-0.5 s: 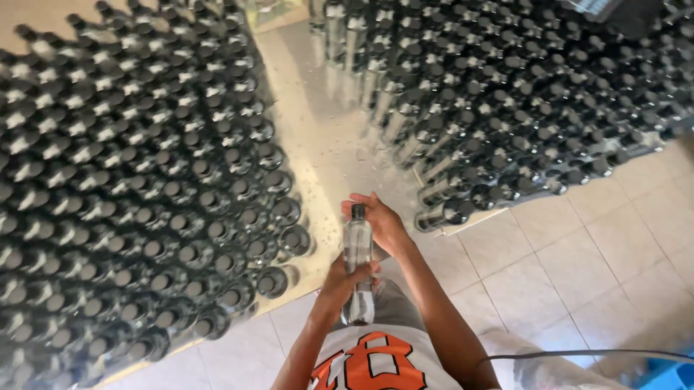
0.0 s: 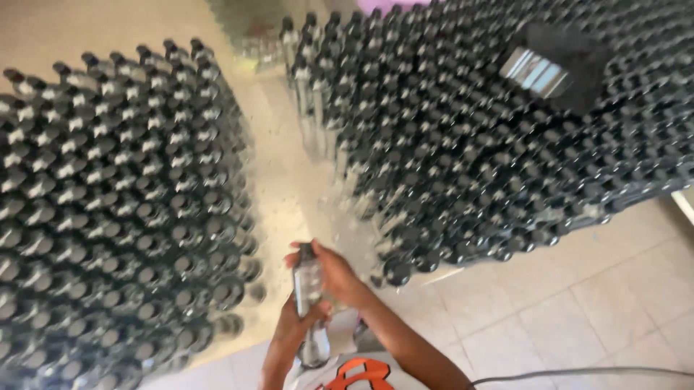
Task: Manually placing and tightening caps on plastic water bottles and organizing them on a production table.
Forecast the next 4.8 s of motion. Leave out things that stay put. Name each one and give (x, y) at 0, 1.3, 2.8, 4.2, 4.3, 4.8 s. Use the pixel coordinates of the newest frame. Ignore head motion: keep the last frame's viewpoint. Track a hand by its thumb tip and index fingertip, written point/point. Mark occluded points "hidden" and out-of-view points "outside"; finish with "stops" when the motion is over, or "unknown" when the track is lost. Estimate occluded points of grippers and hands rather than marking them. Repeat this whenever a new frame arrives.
clear water bottle with black cap: (310, 303) (297, 315) (311, 304) (311, 312) (312, 312) (305, 298)
left hand: (326, 302)/(319, 292) (314, 309)/(312, 307) (301, 302)/(324, 294) (325, 314)/(327, 312) (330, 313)/(326, 306) (303, 305)/(299, 287)
right hand: (313, 241)/(291, 246) (305, 245)/(289, 250) (325, 231)/(291, 240) (318, 245)/(311, 262) (321, 248)/(316, 264) (329, 252)/(318, 266)

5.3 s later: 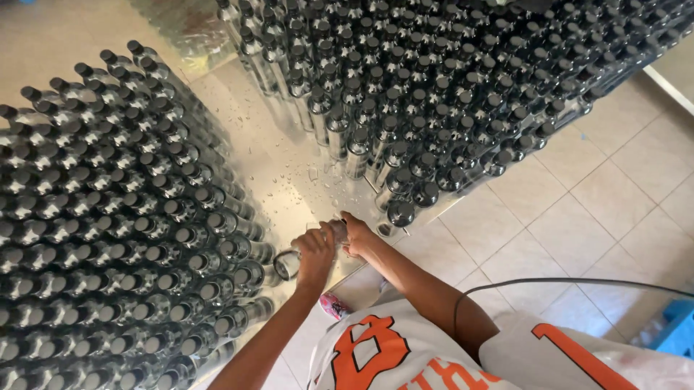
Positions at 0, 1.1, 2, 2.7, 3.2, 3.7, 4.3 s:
clear water bottle with black cap: (309, 250) (304, 272) (277, 312) (270, 302) stops
left hand: (317, 242)/(319, 226) (324, 280)/(302, 267) (300, 304)/(275, 310) (297, 298)/(303, 326) (322, 299)/(328, 296) (395, 249)/(365, 217) (406, 231)/(381, 214)
right hand: (341, 209)/(348, 226) (300, 291)/(289, 269) (323, 270)/(312, 255) (325, 274)/(319, 261) (292, 247)/(277, 264) (379, 225)/(376, 195) (419, 197)/(417, 180)

